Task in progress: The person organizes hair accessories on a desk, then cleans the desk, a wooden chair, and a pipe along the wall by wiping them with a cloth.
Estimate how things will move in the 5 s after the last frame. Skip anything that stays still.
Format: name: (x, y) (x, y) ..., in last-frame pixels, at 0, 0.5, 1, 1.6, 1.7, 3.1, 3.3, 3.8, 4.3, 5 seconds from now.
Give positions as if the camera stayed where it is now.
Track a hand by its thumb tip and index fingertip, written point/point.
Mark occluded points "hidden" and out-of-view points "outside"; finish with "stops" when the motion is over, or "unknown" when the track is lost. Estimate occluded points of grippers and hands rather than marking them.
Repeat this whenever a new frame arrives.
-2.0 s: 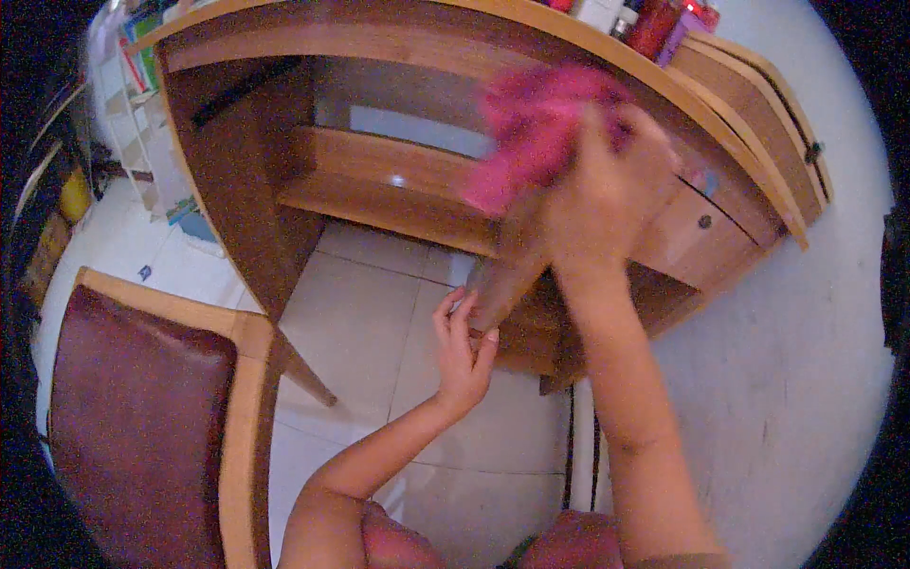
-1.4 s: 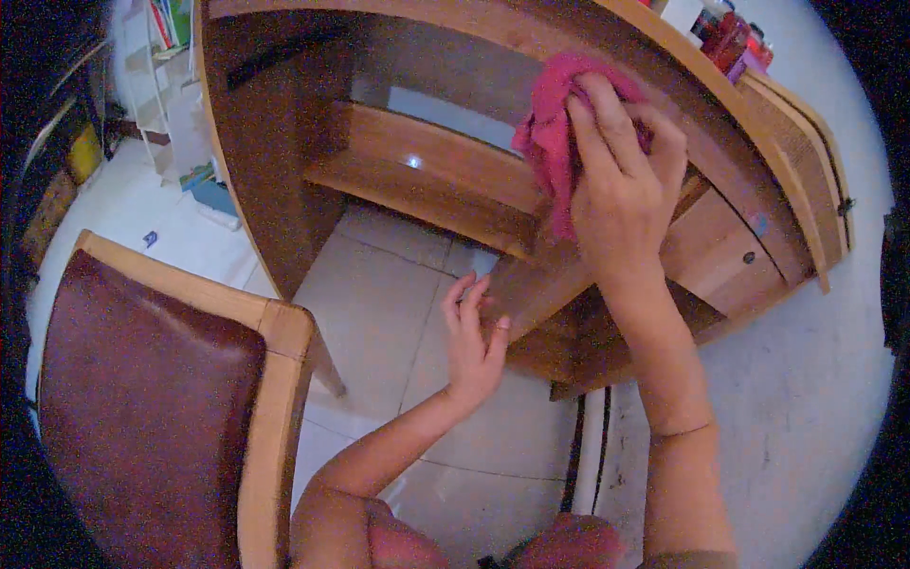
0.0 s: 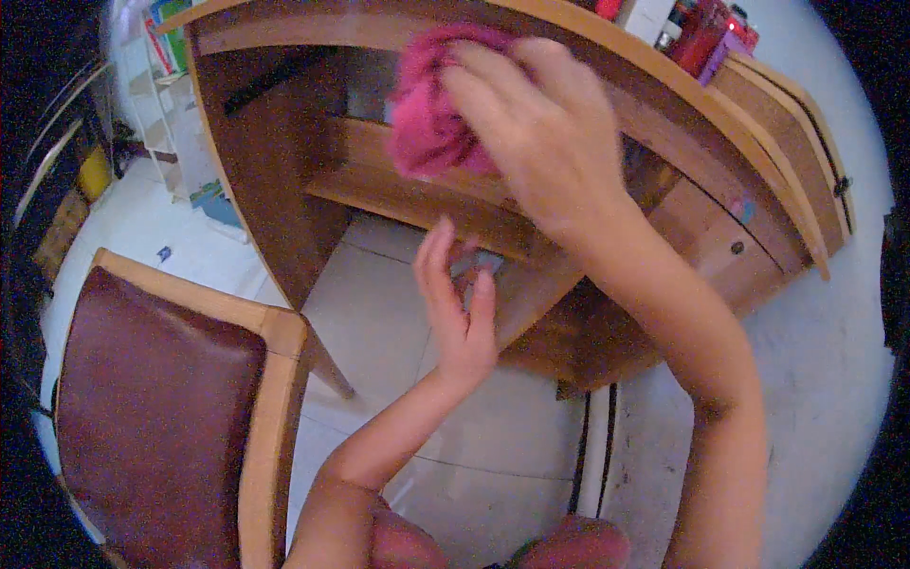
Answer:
pink cloth: (448, 100) (520, 115) (207, 87) (227, 81) (210, 82) (448, 145) (401, 126) (510, 160) (696, 176) (585, 325)
left hand: (488, 274)/(453, 225) (553, 102)/(430, 81) (190, 51)/(205, 37) (180, 48)/(216, 16) (170, 41)/(206, 10) (401, 102)/(414, 73) (353, 85)/(384, 64) (540, 153)/(532, 146) (711, 230)/(743, 208) (573, 327)/(598, 304)
right hand: (490, 114)/(467, 74) (663, 113)/(643, 44) (625, 122)/(596, 7) (621, 124)/outside (623, 122)/outside unknown

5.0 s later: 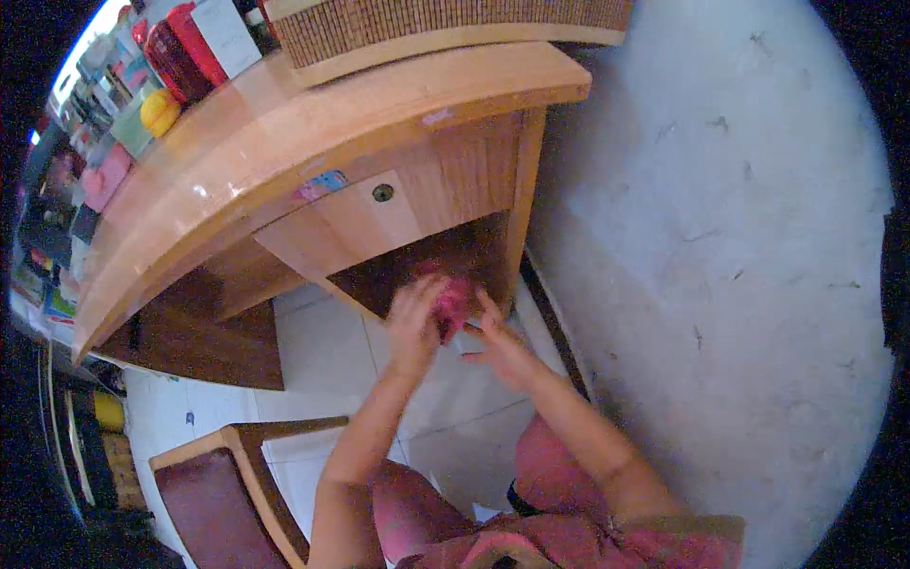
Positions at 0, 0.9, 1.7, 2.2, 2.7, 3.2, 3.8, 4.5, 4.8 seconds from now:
pink cloth: (449, 302) (524, 142) (546, 349) (540, 337) (546, 354) (541, 308) (537, 314) (500, 265) (506, 294)
left hand: (443, 309)/(446, 278) (354, 297)/(310, 278) (362, 318)/(324, 294) (359, 320)/(326, 296) (369, 315)/(330, 290) (375, 305)/(337, 279) (377, 271)/(340, 248) (347, 269)/(317, 244) (341, 282)/(307, 260)
right hand: (482, 317)/(478, 296) (504, 192)/(519, 165) (543, 374)/(537, 346) (540, 354)/(536, 332) (539, 374)/(535, 358) (545, 338)/(531, 311) (535, 325)/(534, 302) (493, 279)/(509, 259) (509, 303)/(521, 283)

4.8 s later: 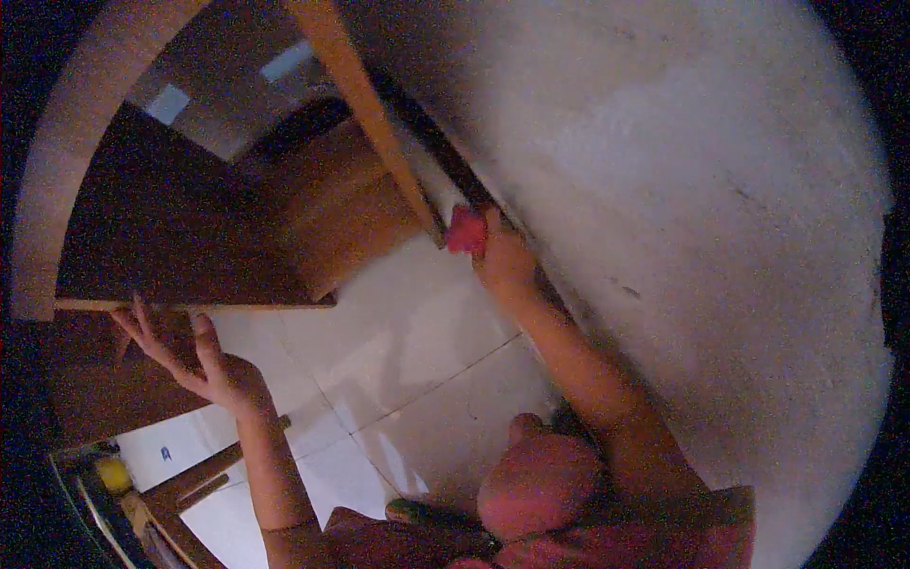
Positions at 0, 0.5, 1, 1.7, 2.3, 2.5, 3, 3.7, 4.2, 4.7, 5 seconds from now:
pink cloth: (468, 230) (493, 285) (520, 345) (542, 386) (539, 425) (589, 460) (604, 466) (603, 485) (646, 538) (650, 545) (662, 563)
left hand: (194, 315)/(140, 298) (234, 327)/(193, 292) (226, 319)/(184, 298) (241, 341)/(193, 316) (381, 486)/(349, 442) outside/(437, 544) outside outside outside outside (625, 531)/(649, 527)
right hand: (474, 243)/(487, 212) (420, 178)/(421, 160) (514, 336)/(512, 308) (525, 379)/(514, 347) (544, 412)/(540, 377) (582, 450)/(587, 420) (604, 474)/(599, 454) (600, 492)/(617, 473) (638, 544)/(655, 532) (637, 545)/(656, 541) (657, 562)/(665, 559)

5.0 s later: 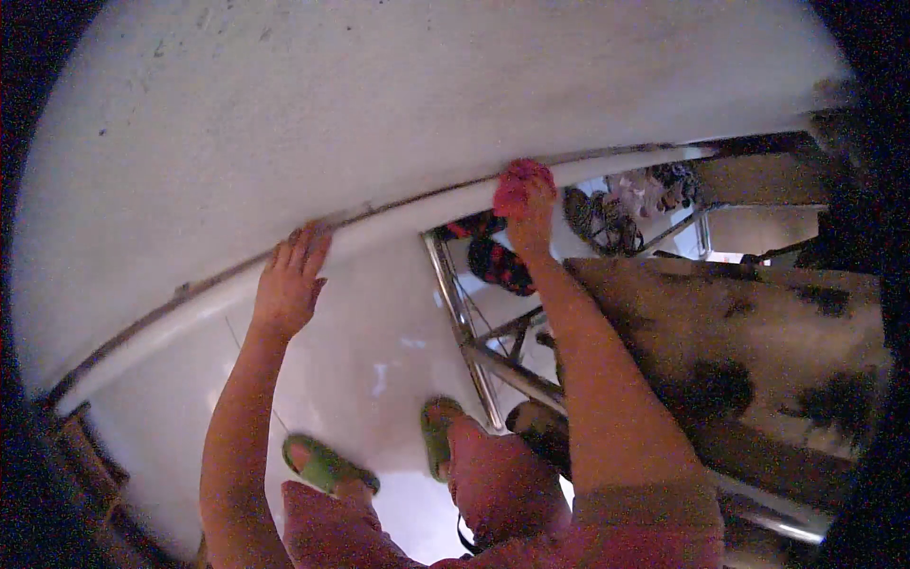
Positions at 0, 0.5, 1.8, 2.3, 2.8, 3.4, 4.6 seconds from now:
pink cloth: (522, 188) (571, 175) (518, 172) (493, 188) (287, 267) (247, 276) (186, 425)
left hand: (323, 281)/(328, 235) (323, 266)/(327, 228) (312, 269)/(320, 241) (289, 274)/(301, 255) (244, 336)/(230, 334) (212, 396)/(195, 394) (295, 470)/(292, 453)
right hand: (510, 198)/(517, 181) (561, 172)/(570, 162) (503, 167)/(510, 165) (477, 190)/(478, 183) (288, 295)/(271, 272) (252, 306)/(225, 304) (190, 437)/(190, 431)

